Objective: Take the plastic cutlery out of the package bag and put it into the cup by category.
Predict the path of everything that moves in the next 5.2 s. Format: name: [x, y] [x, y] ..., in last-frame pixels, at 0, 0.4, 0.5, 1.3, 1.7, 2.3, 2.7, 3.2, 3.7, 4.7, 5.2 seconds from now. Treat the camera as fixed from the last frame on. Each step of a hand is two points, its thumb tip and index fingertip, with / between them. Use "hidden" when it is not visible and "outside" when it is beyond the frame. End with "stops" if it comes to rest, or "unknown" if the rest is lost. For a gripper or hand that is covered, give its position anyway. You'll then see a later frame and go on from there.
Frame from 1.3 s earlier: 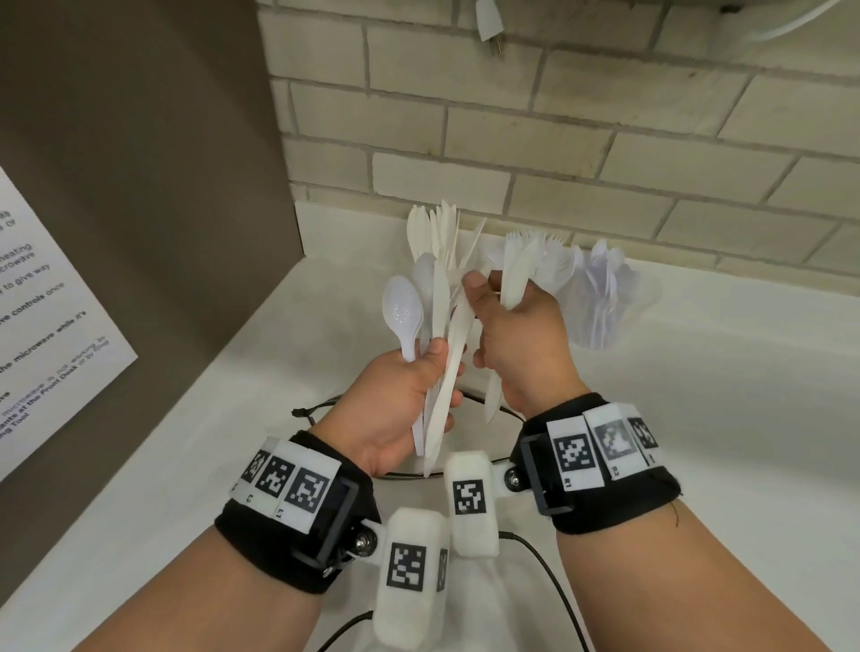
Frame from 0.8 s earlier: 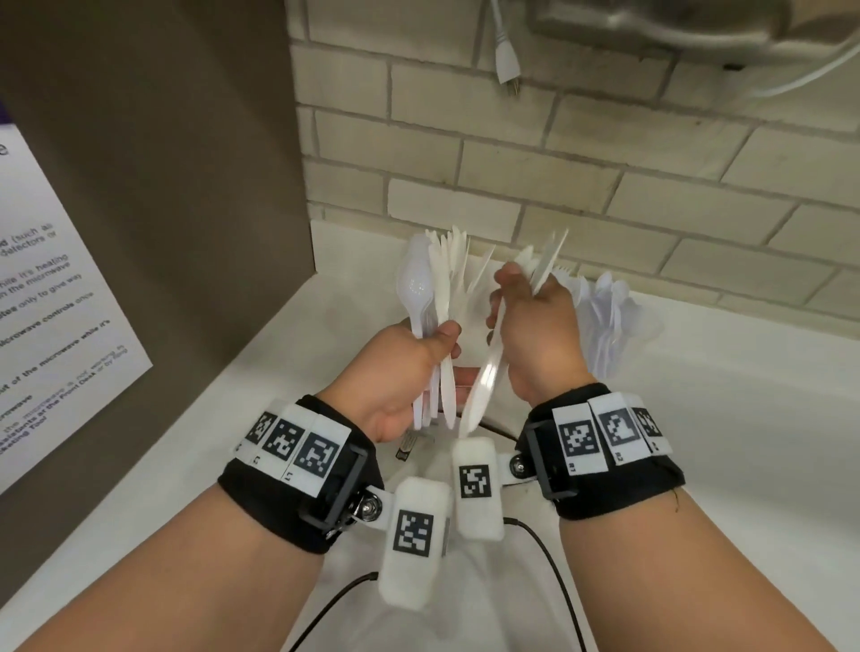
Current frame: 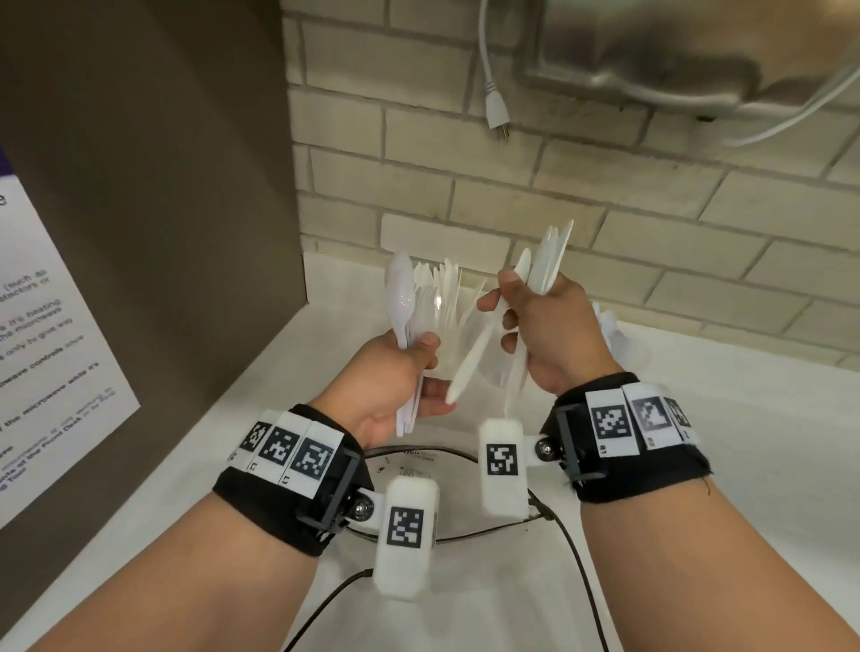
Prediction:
bunch of white plastic knives: [532, 302] [502, 213] [484, 220] hidden hidden hidden hidden hidden hidden hidden hidden
bunch of white plastic spoons: [403, 339] [388, 303] [385, 299] [400, 315] [441, 364] [459, 374] [443, 371] [453, 387] [440, 370] [456, 388] [519, 413]
bunch of translucent plastic forks: hidden hidden hidden [428, 319] [478, 383] [504, 395] [530, 386] [517, 381] [584, 269] hidden hidden
left hand: [436, 333]/[439, 345] [413, 293]/[425, 311] [411, 299]/[420, 308] [422, 298]/[456, 312] [471, 356]/[498, 370] [491, 371]/[513, 389] [473, 372]/[478, 385] [488, 387]/[510, 401] [464, 364]/[477, 350] [471, 369]/[495, 384] [543, 391]/[562, 425]
right hand: [507, 268]/[499, 274] [479, 201]/[474, 208] [459, 205]/[455, 212] [461, 221]/[447, 256] [481, 343]/[458, 349] [511, 351]/[490, 355] [544, 332]/[519, 342] [519, 346]/[510, 336] [581, 264]/[586, 236] [545, 294]/[532, 271] [537, 347]/[505, 324]

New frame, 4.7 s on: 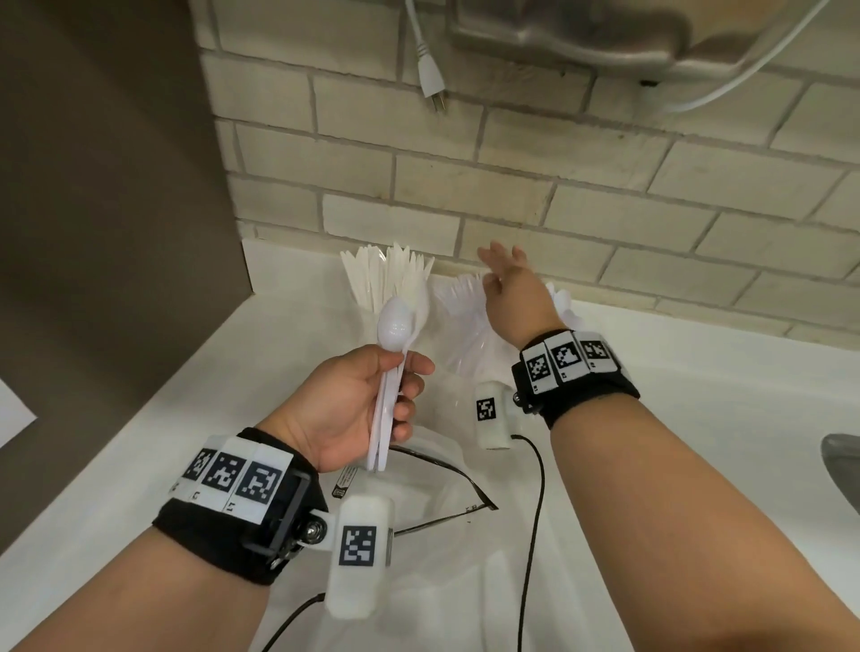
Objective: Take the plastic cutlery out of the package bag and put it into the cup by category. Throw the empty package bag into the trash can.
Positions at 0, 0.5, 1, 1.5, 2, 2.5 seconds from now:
bunch of white plastic spoons: [388, 379] [453, 403] [530, 353] [618, 278] hidden hidden
clear zip bag with black edge: [423, 538] [423, 538] [423, 538] [423, 538] [443, 439] [443, 390]
left hand: [404, 358]/[431, 372] [473, 378]/[499, 412] [488, 444]/[470, 372] [424, 439]/[455, 397] [417, 385]/[416, 378] [393, 435]/[395, 397]
right hand: [492, 274]/[480, 250] [470, 331]/[436, 308] [542, 322]/[525, 305] [639, 302]/[608, 259] [573, 291]/[599, 280] [470, 449]/[461, 417]

